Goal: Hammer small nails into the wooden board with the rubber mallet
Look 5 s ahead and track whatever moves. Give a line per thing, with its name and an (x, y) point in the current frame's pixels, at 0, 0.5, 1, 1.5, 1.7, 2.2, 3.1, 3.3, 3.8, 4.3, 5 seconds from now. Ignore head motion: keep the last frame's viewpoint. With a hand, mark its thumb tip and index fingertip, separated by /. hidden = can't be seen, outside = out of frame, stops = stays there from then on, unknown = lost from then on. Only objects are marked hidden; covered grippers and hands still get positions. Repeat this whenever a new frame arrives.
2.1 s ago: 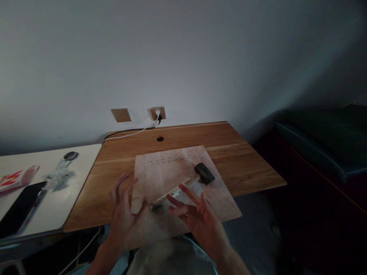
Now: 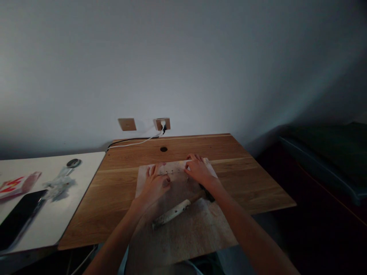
left hand: (168, 183)/(169, 183) (159, 175)/(160, 173) (160, 172)/(160, 173) (161, 171)/(161, 173) (161, 171)/(160, 173) (166, 179)/(169, 179) (171, 186)/(177, 189) stops
right hand: (186, 169)/(186, 170) (187, 169)/(186, 170) (184, 178)/(184, 178) (192, 169)/(194, 170) (193, 168)/(193, 170) (184, 178)/(182, 179) (182, 181)/(179, 183) (180, 183)/(178, 185) stops

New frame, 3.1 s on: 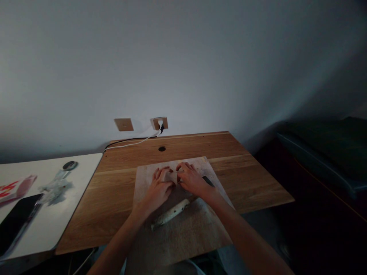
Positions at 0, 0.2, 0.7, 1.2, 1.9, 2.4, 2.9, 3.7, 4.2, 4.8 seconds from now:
bunch of small nails: (174, 175) (174, 175) hidden hidden hidden hidden hidden (173, 181) stops
left hand: (169, 186)/(175, 188) (169, 186)/(174, 188) (170, 187)/(173, 188) (171, 187)/(174, 188) (171, 187)/(174, 189) (171, 186)/(173, 189) (170, 186)/(173, 188) (162, 173)/(164, 173) stops
right hand: (180, 181)/(178, 183) (179, 182)/(177, 185) (179, 183)/(176, 185) (180, 185)/(179, 187) (179, 184)/(178, 187) (179, 185)/(177, 188) (179, 185)/(177, 188) (178, 169)/(178, 170) (178, 169)/(177, 171) (180, 172)/(179, 172)

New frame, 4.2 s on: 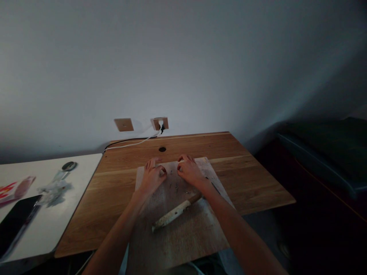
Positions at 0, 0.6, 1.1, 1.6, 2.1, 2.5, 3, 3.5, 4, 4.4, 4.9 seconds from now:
left hand: (164, 174)/(165, 174) (164, 172)/(164, 173) (165, 171)/(165, 172) (164, 171)/(164, 172) (163, 173)/(165, 174) (169, 180)/(170, 183) (171, 181)/(174, 184) (173, 181)/(175, 184) (171, 184)/(173, 182) (174, 192)/(178, 188) (170, 191)/(179, 186)
right hand: (179, 170)/(178, 171) (181, 172)/(179, 173) (182, 180)/(180, 180) (171, 173)/(172, 171) (172, 170)/(170, 171) (172, 170)/(168, 170) (175, 167)/(172, 169) (181, 183)/(180, 185) (184, 180)/(184, 180) (187, 189)/(183, 177) (188, 187)/(179, 178)

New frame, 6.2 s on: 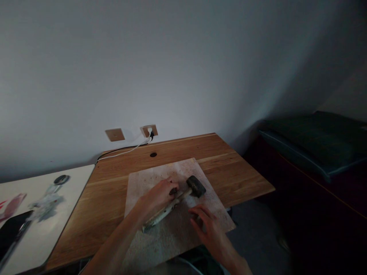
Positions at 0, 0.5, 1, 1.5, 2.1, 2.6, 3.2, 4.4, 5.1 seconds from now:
black rubber mallet with pale handle: (177, 201) (177, 201) (181, 206) (196, 213) (183, 205) stops
square plywood board: (170, 203) (170, 203) (170, 203) (170, 203) (170, 203) (171, 204) (162, 203) (138, 200) (121, 204)
left hand: (172, 195)/(176, 196) (170, 198)/(176, 196) (168, 196)/(173, 197) (152, 210)/(163, 201) (139, 269)/(144, 244) (138, 268)/(145, 248) (136, 263)/(136, 247) (109, 251)/(113, 227) (80, 264)/(96, 245)
right hand: (193, 218)/(187, 214) (179, 217)/(172, 204) (170, 215)/(170, 213) (191, 224)/(187, 219) (203, 213)/(203, 202) (214, 210)/(215, 200) (206, 216)/(206, 204) (181, 222)/(181, 208) (166, 224)/(164, 211)

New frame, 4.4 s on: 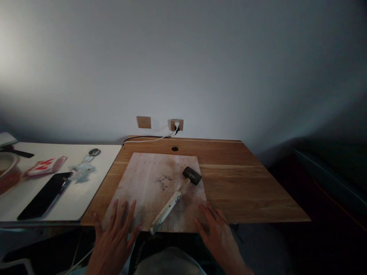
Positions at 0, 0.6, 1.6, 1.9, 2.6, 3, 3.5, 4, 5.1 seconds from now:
black rubber mallet with pale handle: (177, 196) (177, 196) (177, 196) (177, 196) (177, 196) (207, 210) (220, 212) (229, 210) (225, 215)
square plywood board: (159, 187) (143, 187) (139, 187) (170, 184) (183, 202) (180, 199) stops
small metal nail: hidden hidden hidden hidden hidden hidden (190, 178) (206, 163) (204, 167)
left hand: (133, 226)/(136, 206) (108, 229)/(120, 217) unknown
right hand: (199, 220)/(199, 207) (184, 218)/(183, 205) (187, 213)/(184, 201) (215, 205)/(213, 196) (228, 218)/(225, 209) (202, 222)/(200, 208) (226, 227)/(219, 221) (252, 223)/(226, 222) (230, 232)/(221, 227)

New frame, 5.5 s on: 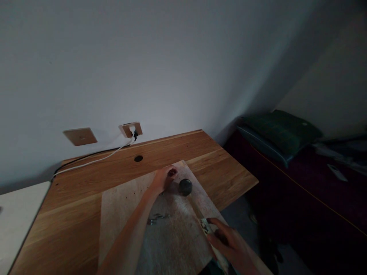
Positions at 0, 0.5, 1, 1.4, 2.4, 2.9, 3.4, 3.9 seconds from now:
black rubber mallet with pale handle: (201, 219) (201, 218) (204, 221) (207, 204) (200, 202) stops
right hand: (207, 234)/(202, 226) (199, 224)/(194, 208) (191, 205)/(191, 207) (193, 184)/(194, 191) (186, 181)/(187, 186) stops

